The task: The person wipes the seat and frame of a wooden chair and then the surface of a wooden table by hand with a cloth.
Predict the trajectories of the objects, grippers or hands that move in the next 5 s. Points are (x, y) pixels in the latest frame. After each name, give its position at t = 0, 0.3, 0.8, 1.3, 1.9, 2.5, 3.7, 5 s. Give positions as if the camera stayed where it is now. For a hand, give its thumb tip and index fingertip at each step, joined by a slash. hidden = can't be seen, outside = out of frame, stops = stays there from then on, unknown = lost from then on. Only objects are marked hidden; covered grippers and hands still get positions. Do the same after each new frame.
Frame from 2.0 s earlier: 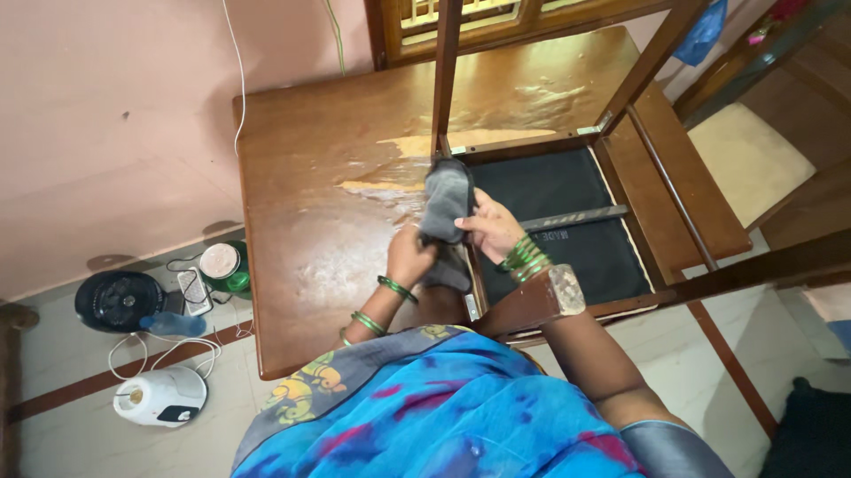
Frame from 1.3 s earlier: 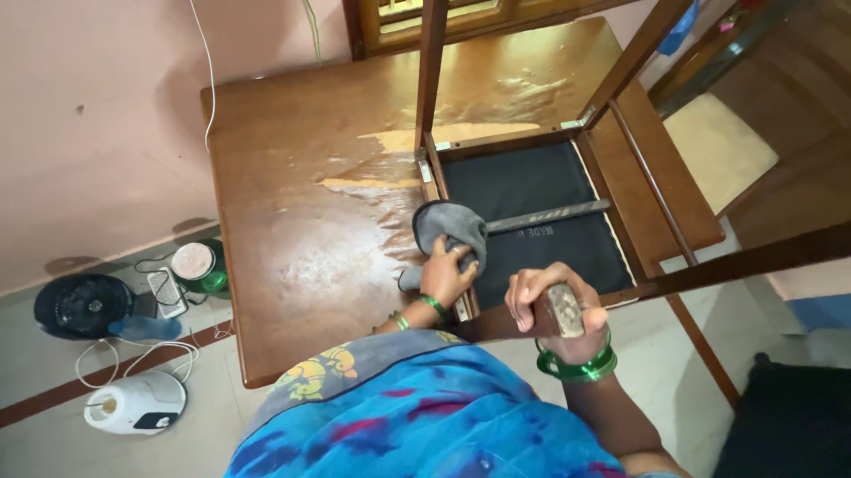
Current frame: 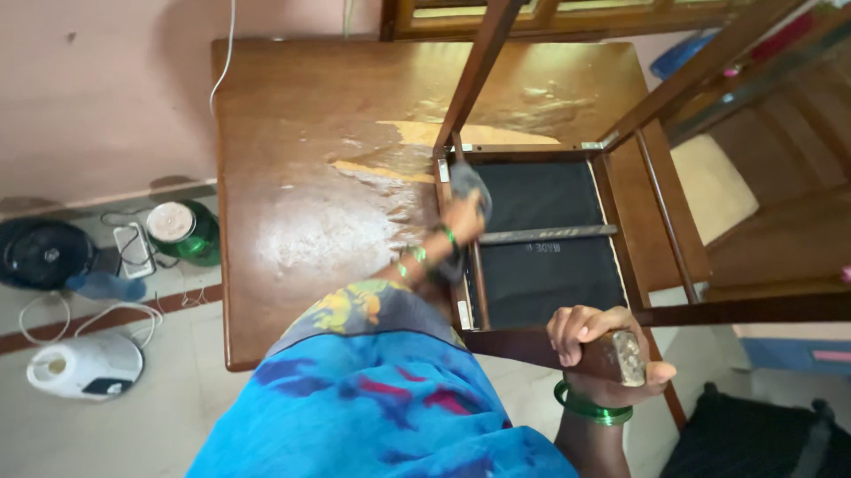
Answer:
grey and yellow cleaning cloth: (467, 199) (452, 155) (450, 283) (445, 176) (454, 273) (406, 188) (431, 129) (478, 7)
left hand: (475, 213)/(477, 195) (466, 161)/(469, 144) (455, 323)/(455, 309) (449, 211)/(447, 200) (454, 305)/(458, 298) (384, 153)/(381, 172) (478, 134)/(460, 131) (551, 22)/(516, 29)
right hand: (682, 376)/(588, 340) (680, 397)/(581, 353) (685, 404)/(586, 358) (706, 413)/(598, 366) (673, 408)/(575, 364) (663, 401)/(574, 362) (660, 430)/(570, 381) (652, 408)/(562, 366)

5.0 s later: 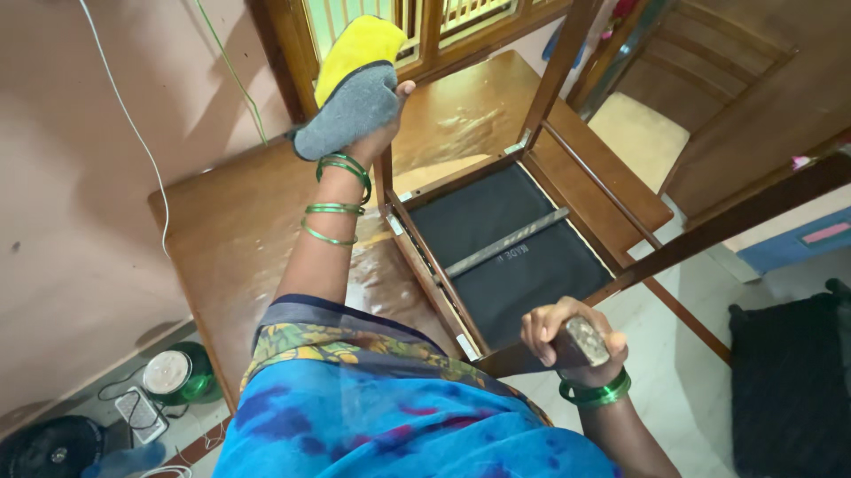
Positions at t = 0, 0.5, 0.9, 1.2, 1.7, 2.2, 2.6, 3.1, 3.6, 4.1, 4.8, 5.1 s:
grey and yellow cleaning cloth: (352, 90) (365, 127) (369, 263) (342, 246) (375, 213) (529, 239) (541, 214) (454, 229) (502, 191) (454, 214) (536, 189) (457, 259)
left hand: (413, 78)/(390, 92) (407, 143)/(395, 152) (368, 247)/(359, 249) (355, 251)/(339, 249) (395, 221)/(370, 228) (471, 226)/(454, 211) (434, 245)/(411, 208) (428, 230)/(408, 205) (423, 228)/(409, 202) (443, 229)/(413, 200) stops
right hand: (629, 339)/(550, 339) (633, 334)/(553, 333) (628, 334)/(549, 333) (620, 332)/(547, 331) (561, 300)/(525, 272) (563, 216)/(566, 210) (533, 228)/(544, 205) (454, 258)/(448, 245) (503, 197)/(500, 187) (453, 235)/(448, 225) (528, 193)/(537, 187) (473, 248)/(459, 240)

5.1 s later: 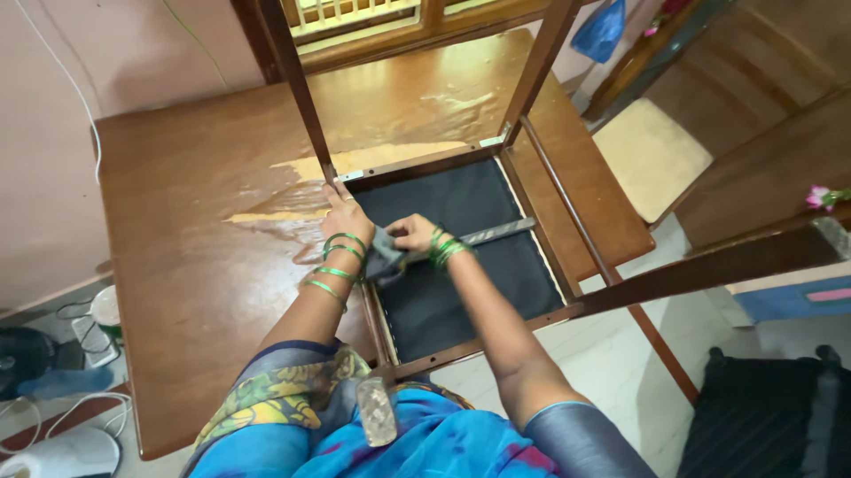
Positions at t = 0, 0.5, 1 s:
grey and yellow cleaning cloth: (386, 252) (469, 191) (381, 208)
right hand: (404, 244)/(393, 232) (464, 222)/(485, 191) (401, 227)/(394, 216)

